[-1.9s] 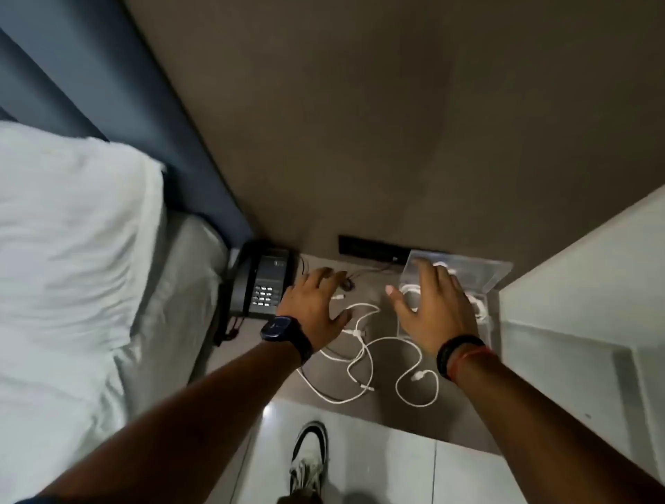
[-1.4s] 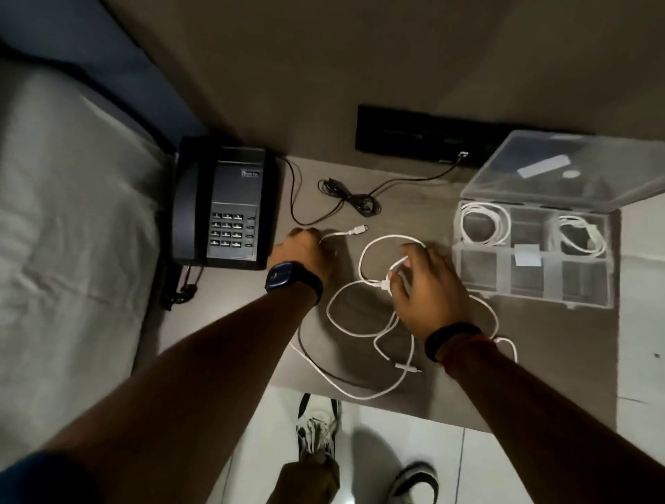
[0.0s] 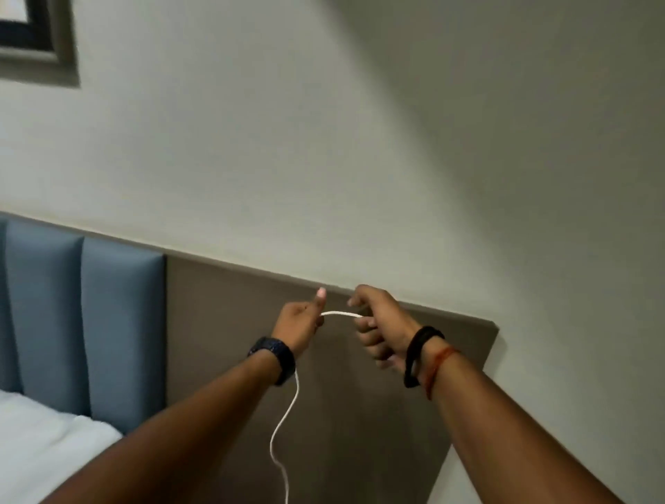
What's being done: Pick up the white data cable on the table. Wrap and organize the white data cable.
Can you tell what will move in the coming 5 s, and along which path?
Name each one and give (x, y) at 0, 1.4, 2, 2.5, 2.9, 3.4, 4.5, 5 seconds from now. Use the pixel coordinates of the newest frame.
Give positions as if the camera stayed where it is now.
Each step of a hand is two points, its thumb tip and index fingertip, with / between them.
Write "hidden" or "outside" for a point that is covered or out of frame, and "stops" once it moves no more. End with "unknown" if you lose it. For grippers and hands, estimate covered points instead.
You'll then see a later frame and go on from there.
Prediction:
white data cable: (295, 390) (458, 143) hidden (384, 34) hidden (325, 132) (450, 204) (466, 194)
left hand: (322, 286)/(310, 321) (353, 147)/(302, 195) (375, 154)/(328, 206) (320, 107)/(300, 175) (382, 185)/(339, 247) (325, 149)/(307, 214) (362, 227)/(364, 206) (386, 230)/(397, 238)
right hand: (348, 301)/(372, 320) (463, 115)/(480, 158) outside (375, 98)/(436, 181) outside/(628, 5) (351, 113)/(383, 198) (412, 164)/(399, 258) (514, 119)/(408, 235)

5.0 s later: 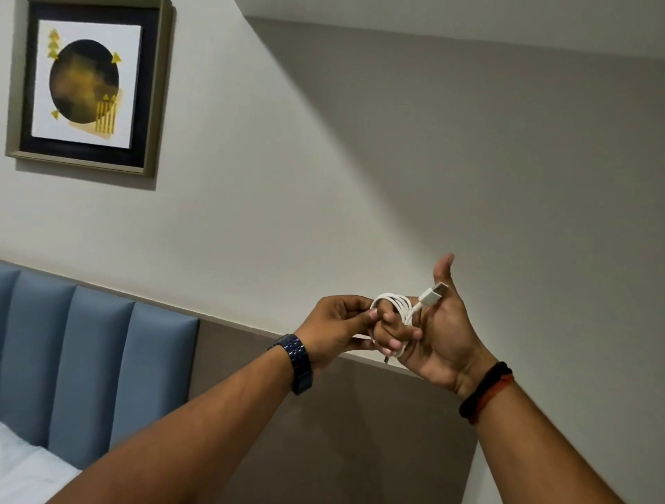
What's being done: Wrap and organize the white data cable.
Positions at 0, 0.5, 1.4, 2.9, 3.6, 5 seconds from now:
white data cable: (395, 315) (390, 318) (379, 334) (391, 352) (390, 352) (397, 362)
left hand: (378, 312)/(385, 318) (375, 303)/(378, 305) (363, 318)/(364, 333) (370, 333)/(374, 350) (369, 334)/(367, 353) (386, 345)/(390, 352)
right hand: (448, 252)/(387, 320) (419, 285)/(373, 303) (416, 311)/(412, 323) (384, 346)/(386, 339) (460, 332)/(477, 335) (396, 349)/(393, 350)

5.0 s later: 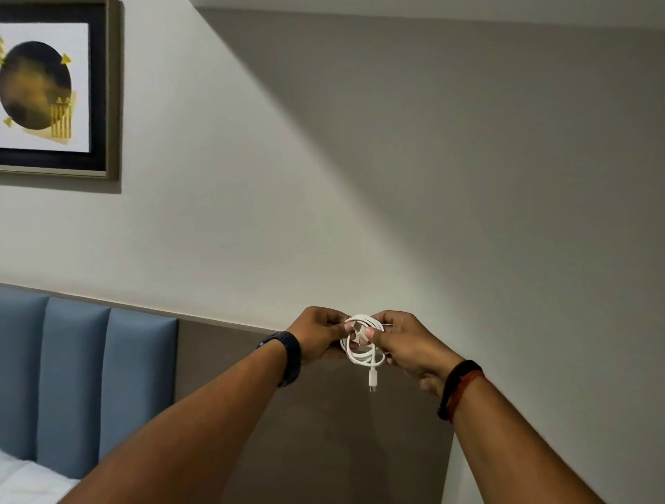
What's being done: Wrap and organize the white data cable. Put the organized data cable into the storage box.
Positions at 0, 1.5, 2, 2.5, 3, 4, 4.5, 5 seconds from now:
white data cable: (364, 342) (366, 337) (364, 388) outside outside outside outside outside
left hand: (353, 326)/(358, 333) (353, 331)/(356, 335) (357, 377)/(353, 386) outside outside outside outside outside
right hand: (362, 329)/(359, 331) (388, 326)/(380, 333) (369, 386)/(370, 393) outside outside outside outside outside

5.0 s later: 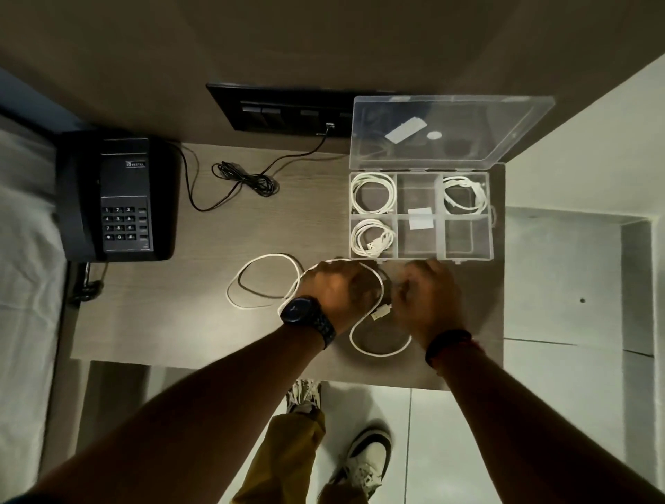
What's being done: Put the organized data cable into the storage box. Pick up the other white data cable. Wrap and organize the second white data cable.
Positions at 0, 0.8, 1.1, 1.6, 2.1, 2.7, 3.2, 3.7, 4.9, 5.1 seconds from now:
white data cable: (359, 317) (384, 363) hidden hidden hidden hidden hidden hidden hidden hidden
left hand: (375, 287)/(368, 277) (393, 308)/(388, 302) unknown
right hand: (404, 285)/(405, 283) (434, 265)/(423, 258) unknown

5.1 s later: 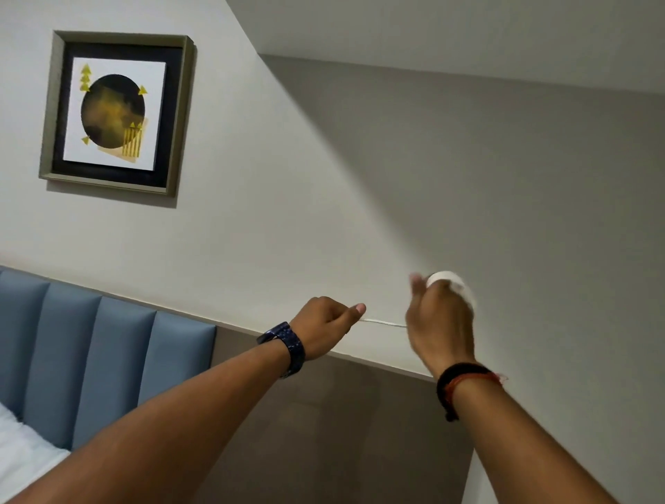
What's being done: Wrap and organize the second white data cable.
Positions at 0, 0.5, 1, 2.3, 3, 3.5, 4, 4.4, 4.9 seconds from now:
white data cable: (447, 283) (354, 298) (392, 296) (403, 320) (396, 340) (389, 343) (393, 348) (380, 348) (382, 345)
left hand: (362, 303)/(330, 333) (343, 274)/(325, 318) (379, 326)/(385, 327) (379, 314)/(388, 329) (375, 329)/(381, 327) (362, 328)/(357, 328) (377, 355)/(371, 339) (339, 329)/(341, 327) (363, 349)/(377, 343)
right hand: (416, 271)/(421, 299) (360, 283)/(382, 326) (413, 272)/(432, 313) (409, 300)/(416, 334) (403, 327)/(395, 343) (395, 331)/(390, 345) (401, 336)/(398, 351) (392, 338)/(387, 345) (390, 333)/(385, 338)

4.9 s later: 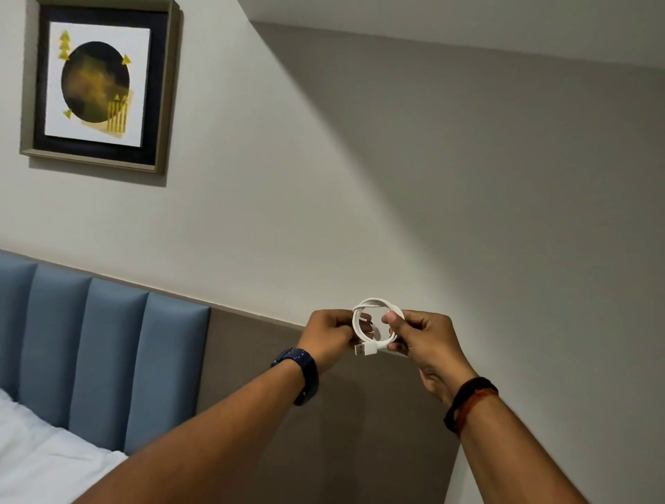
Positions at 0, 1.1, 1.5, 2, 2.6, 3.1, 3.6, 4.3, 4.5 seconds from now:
white data cable: (377, 325) (379, 324) (392, 332) (380, 334) (373, 333) (381, 336) (369, 338) (391, 361) (397, 378)
left hand: (358, 329)/(371, 323) (367, 310)/(371, 326) (379, 318)/(380, 336) (367, 316)/(371, 334) (363, 313)/(363, 334) (367, 316)/(369, 334) (359, 318)/(359, 337) (381, 343)/(382, 360) (387, 358)/(389, 372)
right hand: (385, 314)/(380, 318) (389, 349)/(389, 337) (396, 333)/(399, 323) (389, 332)/(385, 332) (371, 342)/(380, 335) (366, 336)/(374, 318) (381, 355)/(377, 334) (391, 367)/(400, 364) (400, 385)/(406, 379)

